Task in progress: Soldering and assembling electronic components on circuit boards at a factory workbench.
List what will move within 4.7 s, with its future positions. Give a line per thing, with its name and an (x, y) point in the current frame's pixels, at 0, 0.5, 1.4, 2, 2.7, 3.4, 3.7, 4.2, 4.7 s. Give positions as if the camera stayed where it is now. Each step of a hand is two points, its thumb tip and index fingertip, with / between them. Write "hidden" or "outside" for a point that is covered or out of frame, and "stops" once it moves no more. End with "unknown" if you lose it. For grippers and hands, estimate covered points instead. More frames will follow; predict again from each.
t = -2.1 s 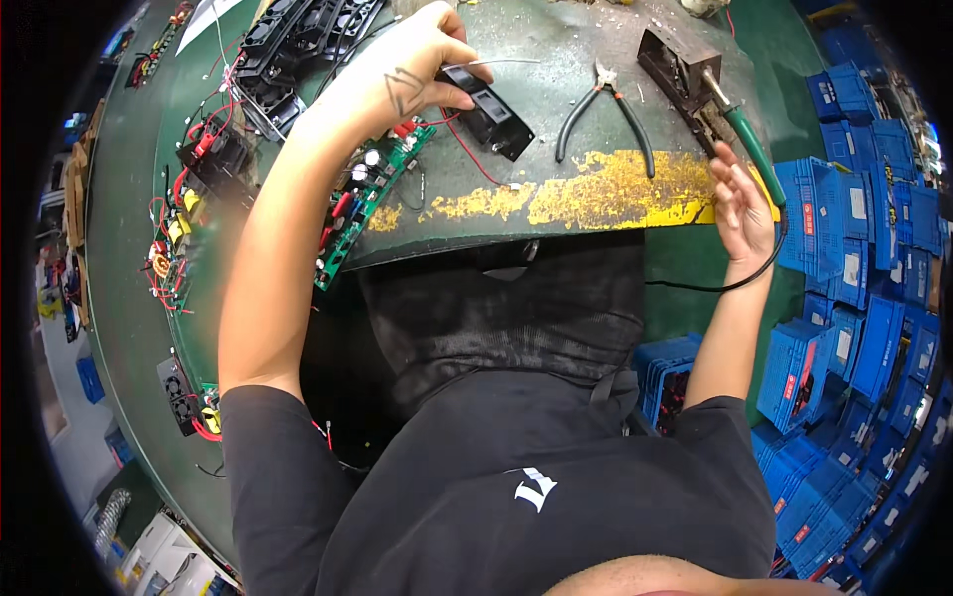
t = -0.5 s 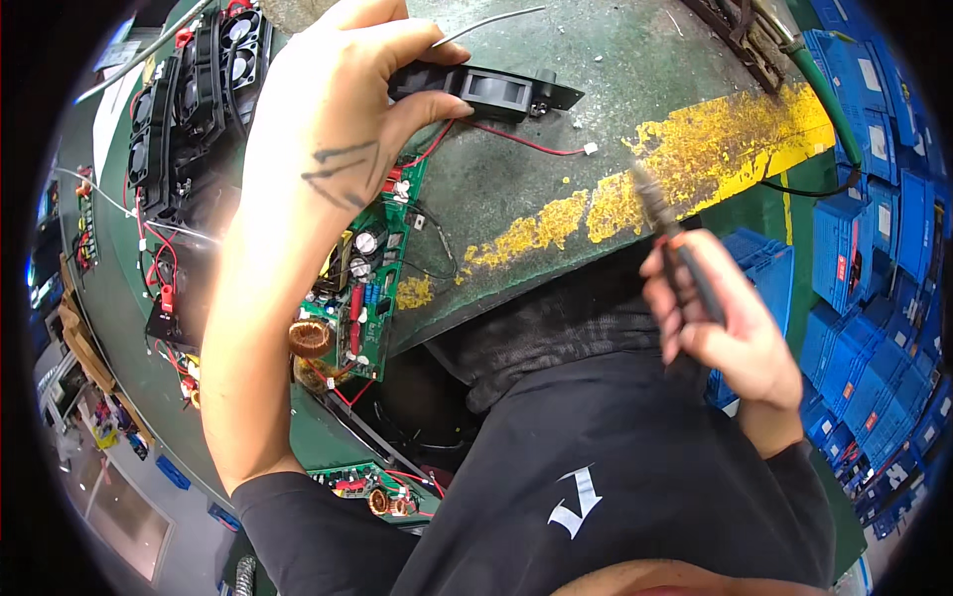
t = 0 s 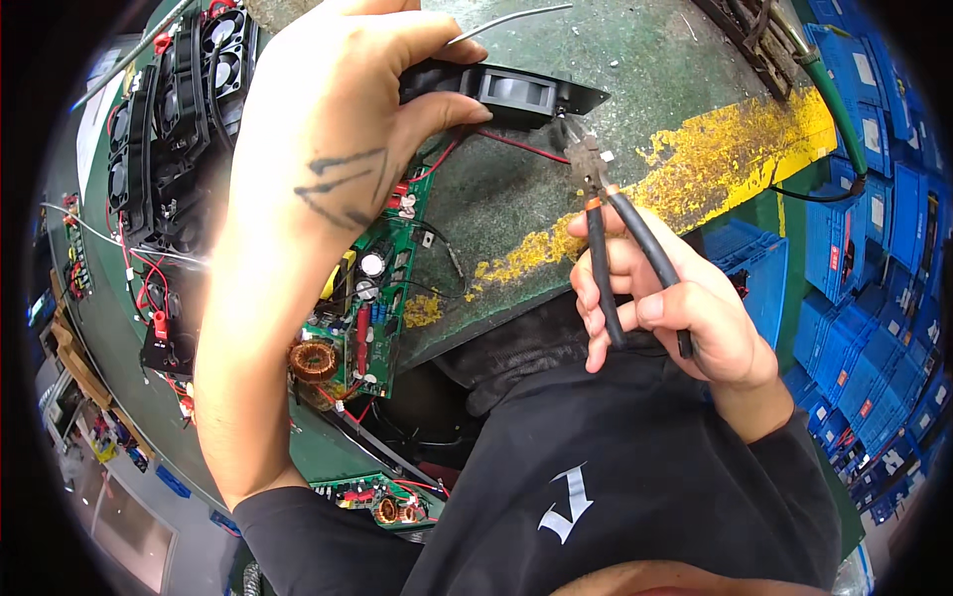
black-handled cutting pliers: (603, 201) (602, 188) (618, 189) (633, 145) (639, 133) (645, 139) (637, 138) stops
silver solder wire: (506, 18) (507, 15) (501, 0) (478, 12) (468, 17) (502, 9) (494, 8) (461, 26) (471, 17)
left hand: (475, 125)/(472, 57) (479, 107)/(466, 42) (480, 99)/(467, 37) (478, 108)/(453, 53) (477, 104)/(463, 42) (505, 138)/(486, 57) (488, 108)/(473, 48) (506, 136)/(494, 50) (484, 100)/(470, 42)
right hand: (648, 319)/(573, 227) (634, 297)/(578, 211) (673, 285)/(617, 203) (722, 218)/(644, 165) (738, 192)/(659, 159) (738, 190)/(658, 161) (743, 187)/(656, 157) (746, 182)/(654, 154) (738, 171)/(658, 155)

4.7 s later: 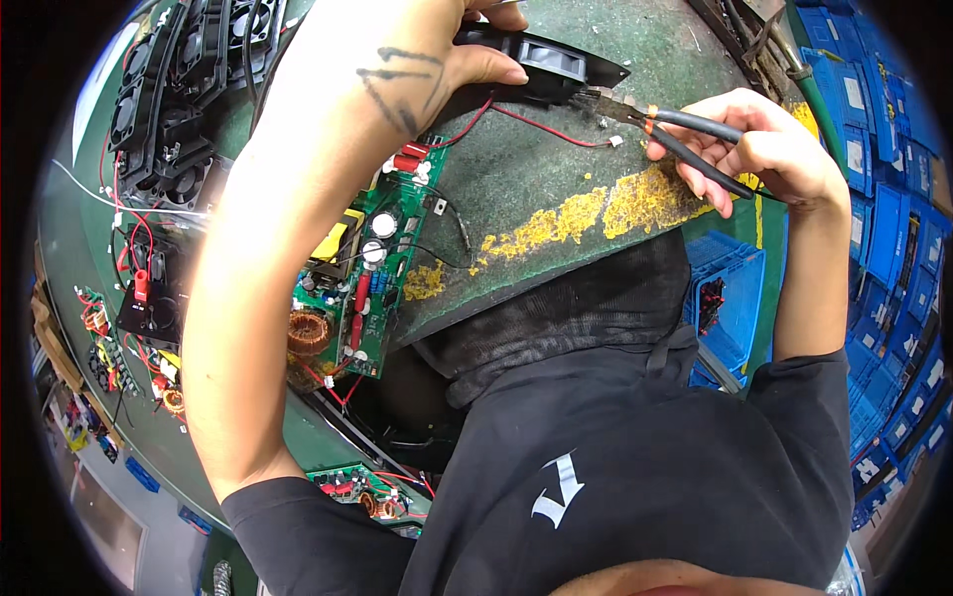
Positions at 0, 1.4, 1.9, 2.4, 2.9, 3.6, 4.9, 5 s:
black-handled cutting pliers: (652, 121) (642, 117) (642, 118) (628, 134) (644, 143) (636, 134) (635, 127) (634, 126)
silver solder wire: (512, 1) (500, 1) (531, 3) (556, 6) (551, 4) outside stops
left hand: (512, 78)/(506, 24) (540, 99)/(541, 23) (496, 70)/(496, 18) (493, 76)/(501, 29) (486, 68)/(488, 26) (490, 69)/(494, 21) stops
right hand: (736, 166)/(659, 151) (729, 162)/(650, 149) (710, 174)/(655, 159) (669, 176)/(654, 151) (701, 203)/(646, 184) (683, 178)/(639, 177) stops

